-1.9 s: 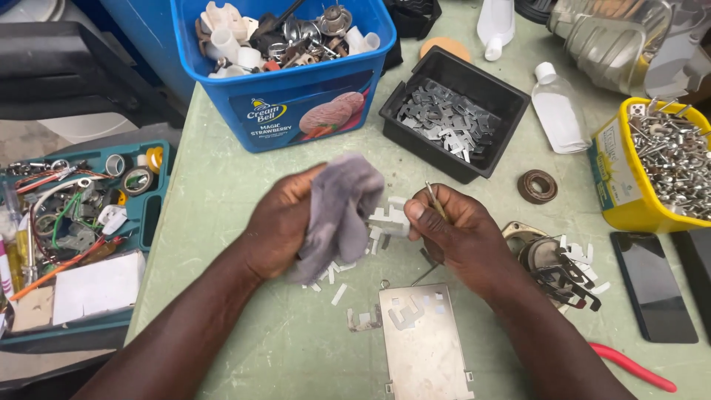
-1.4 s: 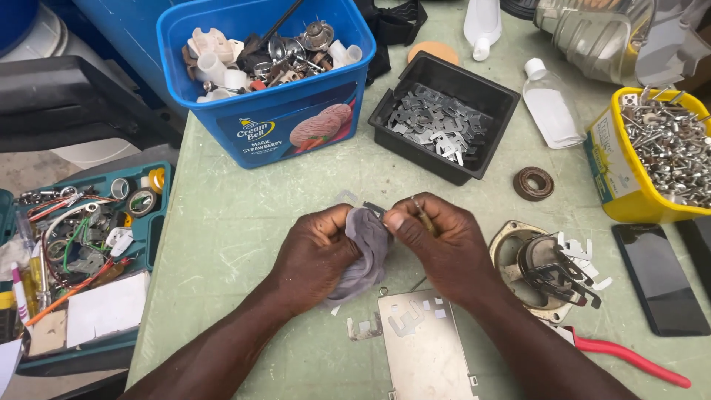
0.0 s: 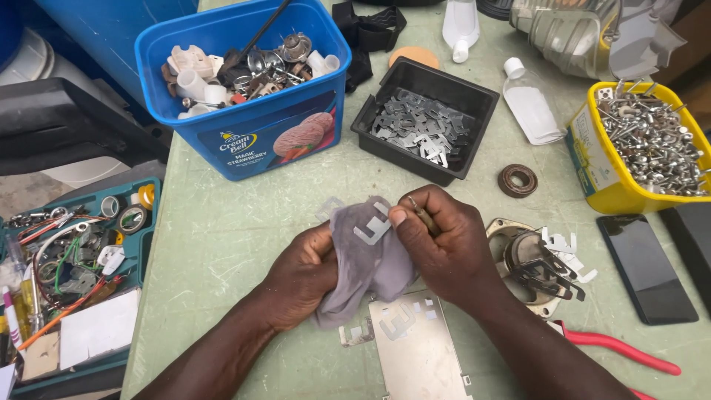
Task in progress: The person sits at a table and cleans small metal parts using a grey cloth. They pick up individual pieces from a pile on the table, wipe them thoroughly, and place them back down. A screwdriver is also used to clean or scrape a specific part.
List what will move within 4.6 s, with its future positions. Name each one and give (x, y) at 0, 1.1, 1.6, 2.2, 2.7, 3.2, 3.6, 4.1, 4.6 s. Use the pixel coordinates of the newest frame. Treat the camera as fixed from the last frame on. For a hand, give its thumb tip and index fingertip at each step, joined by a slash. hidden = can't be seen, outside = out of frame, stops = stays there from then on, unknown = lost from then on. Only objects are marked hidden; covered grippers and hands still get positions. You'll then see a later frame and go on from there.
grey cloth: (364, 258) (357, 278) (360, 280) (366, 278) (357, 275) (354, 278) (347, 278) (347, 275) (347, 256)
small screwdriver: (424, 217) (405, 235) (408, 232) (410, 229) (417, 225) (410, 228) (390, 246) (392, 247) (412, 225)
left hand: (369, 254)/(384, 229) (360, 246)/(362, 264) (363, 250)/(354, 275) (361, 242)/(374, 254) (370, 245)/(373, 240) (346, 229)/(348, 255) (338, 227)/(337, 261) (344, 230)/(363, 238) (352, 231)/(367, 225)
right hand: (394, 215)/(398, 228) (383, 236)/(387, 250) (382, 235)/(392, 252) (387, 232)/(395, 245) (392, 224)/(397, 238) (385, 239)/(389, 245) (379, 263)/(387, 267) (376, 264)/(386, 267) (387, 233)/(391, 240)

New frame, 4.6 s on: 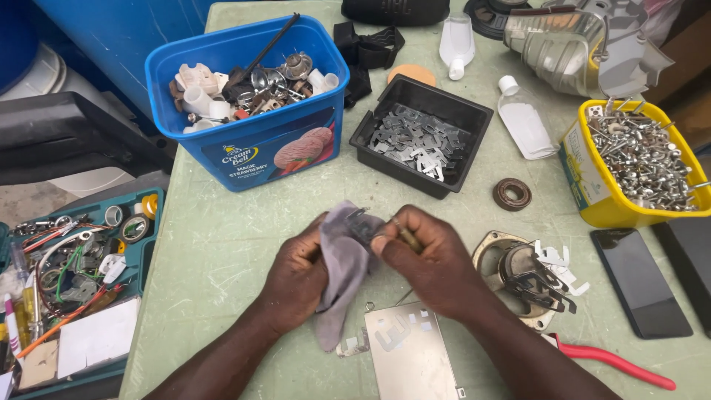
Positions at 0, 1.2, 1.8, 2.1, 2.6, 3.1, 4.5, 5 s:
grey cloth: (343, 267) (343, 275) (344, 274) (344, 280) (340, 280) (341, 277) (266, 235) (268, 231)
small screwdriver: (408, 237) (401, 243) (398, 239) (396, 242) (399, 241) (389, 252) (397, 247) (367, 260)
E-shaped metal piece: (364, 227) (370, 238) (362, 235) (369, 233) (353, 239) (366, 238) stops
left hand: (349, 242)/(363, 236) (347, 238)/(357, 240) (349, 239)/(364, 239) (348, 238)/(365, 250) (355, 247)/(355, 246) (343, 249)/(355, 252) (232, 194)/(259, 202) (237, 190)/(261, 198)
right hand: (383, 244)/(387, 251) (380, 252)/(390, 262) (372, 242)/(378, 255) (370, 247)/(377, 256) (376, 249)/(371, 252) (364, 263)/(371, 266) (389, 256)/(383, 251) (358, 281)/(361, 273)

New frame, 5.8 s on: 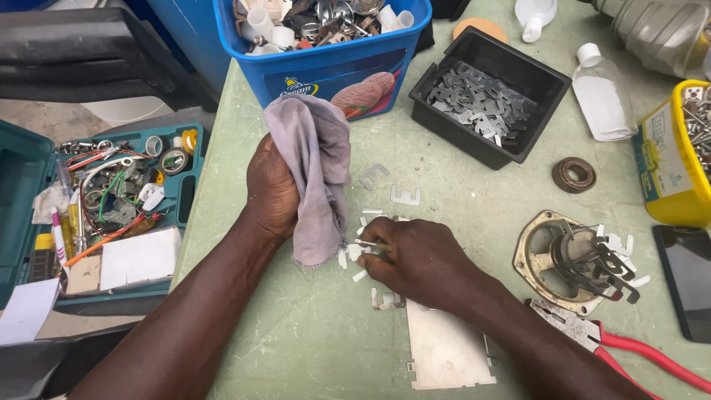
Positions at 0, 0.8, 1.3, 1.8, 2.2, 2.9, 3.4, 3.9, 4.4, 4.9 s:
grey cloth: (315, 172) (324, 181) (384, 229) (392, 236) (391, 246) (387, 238) (389, 239) (387, 238) (383, 235) (397, 233)
small screwdriver: (372, 244) (439, 211) (462, 199) (461, 198) (463, 199) (472, 198) (459, 203) (457, 205) (461, 203) (469, 197)
E-shaped metal piece: (358, 251) (409, 217) (427, 187) (435, 193) (431, 190) hidden hidden hidden hidden (437, 184)
left hand: (285, 132)/(307, 137) (310, 134)/(333, 152) (404, 190)/(408, 199) (413, 209)/(423, 211) (412, 222)/(422, 220) (412, 211)/(405, 218) (407, 200)/(410, 213) (402, 184)/(405, 211) (396, 179)/(398, 211) (407, 203)/(414, 199)
right hand: (369, 257)/(365, 244) (422, 211)/(407, 199) (427, 202)/(424, 187) (432, 208)/(429, 214) (431, 201)/(429, 208) (445, 198)/(427, 186) (438, 202)/(417, 192) (438, 204)/(419, 193) (440, 202)/(422, 196) (435, 198)/(429, 194)

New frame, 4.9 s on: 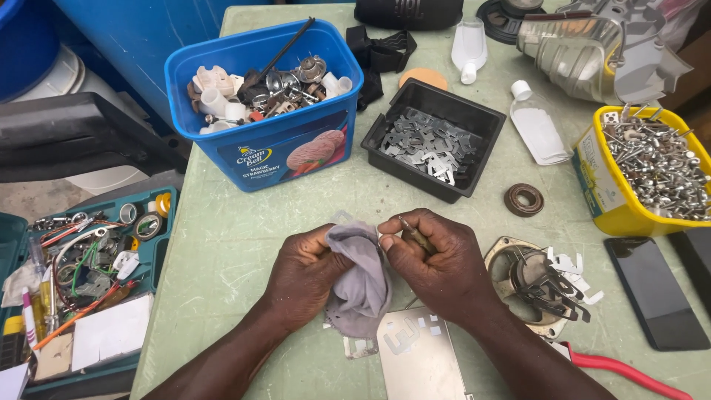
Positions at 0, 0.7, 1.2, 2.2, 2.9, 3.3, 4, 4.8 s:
small screwdriver: (418, 237) (412, 237) (412, 231) (412, 235) (402, 241) (413, 248) (429, 237) (405, 250)
E-shaped metal piece: (375, 232) hidden hidden (367, 229) (383, 235) (393, 240) (402, 236) (376, 241)
left hand: (363, 247)/(371, 242) (360, 245)/(378, 237) (347, 234)/(364, 244) (365, 251)/(364, 259) (361, 247)/(364, 259) (364, 247)/(345, 244) (341, 241)/(369, 229) (358, 243)/(363, 260)
right hand: (386, 241)/(382, 237) (381, 248)/(391, 248) (383, 240)/(383, 243) (379, 244)/(380, 245) (383, 246)/(388, 261) (393, 251)/(406, 266) (403, 246)/(423, 263) (383, 254)/(403, 270)

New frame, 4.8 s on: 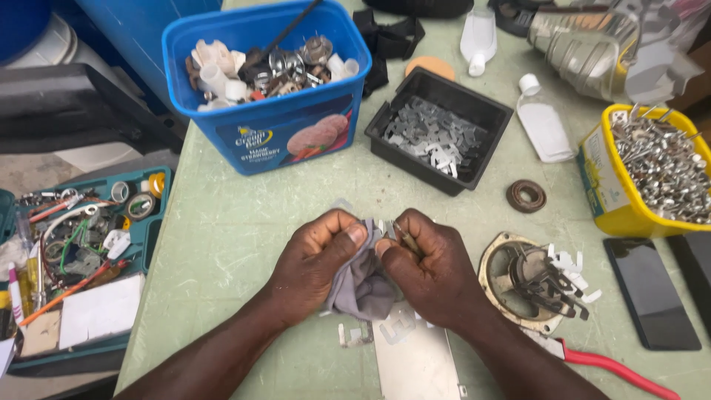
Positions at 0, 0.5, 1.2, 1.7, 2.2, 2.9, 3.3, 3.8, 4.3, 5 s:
grey cloth: (360, 280) (353, 273) (378, 264) (375, 271) (378, 270) (379, 267) (376, 266) stops
small screwdriver: (408, 240) (439, 251) (479, 346) (482, 338) (462, 361) (464, 356) (457, 357) (453, 361) (453, 358) (465, 352)
E-shaped metal piece: (378, 230) (404, 253) (418, 352) (415, 356) (415, 356) (421, 364) (409, 365) stops
left hand: (360, 231)/(363, 248) (354, 220)/(360, 243) (402, 329)/(415, 323) (393, 335)/(401, 353) (397, 340)/(420, 341) (413, 353)/(416, 338) (414, 350)/(405, 341) (411, 349)/(399, 343) stops
right hand: (384, 244)/(404, 261) (417, 271)/(425, 284) (441, 355)/(460, 372) (465, 351)/(442, 347) (454, 368)/(444, 353) (455, 354)/(448, 355) (445, 358)/(440, 355) (443, 357)/(439, 356) (440, 357)/(435, 356) (451, 347)/(444, 352)

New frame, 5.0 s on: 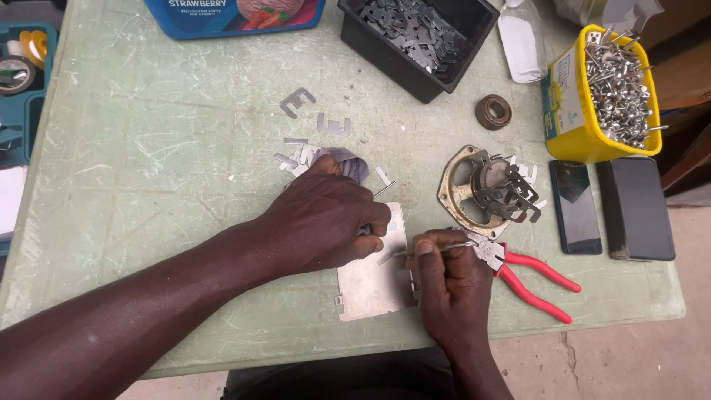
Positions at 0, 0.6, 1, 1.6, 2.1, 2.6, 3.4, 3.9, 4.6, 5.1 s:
grey cloth: (344, 166) (346, 166) (348, 164) (338, 185) (336, 182) (335, 185) (337, 189) (336, 188) (340, 187) (329, 200)
small screwdriver: (435, 249) (435, 249) (461, 245) (398, 225) (402, 225) (425, 240) (417, 237) (419, 236) (446, 187) (424, 167)
E-shaped metal piece: (391, 256) (391, 256) (391, 256) (391, 256) (391, 256) (391, 256) (417, 239) (416, 236) (427, 180) (413, 144)
left hand: (377, 246)/(366, 240) (377, 248)/(369, 242) (379, 245)/(374, 240) (334, 143)/(363, 135) (347, 164)/(361, 117) (340, 151)/(359, 131) (339, 155)/(362, 138) (341, 149)/(362, 133) (339, 142)/(351, 138) (331, 147)/(357, 132)
right hand: (423, 244)/(413, 250) (426, 243)/(417, 247) (442, 244)/(428, 259) (384, 249)/(395, 247) (390, 249)/(388, 237) (402, 257)/(414, 253) (415, 263)/(401, 232) (414, 259)/(402, 229) (412, 201)/(424, 214) (398, 164)/(394, 182)

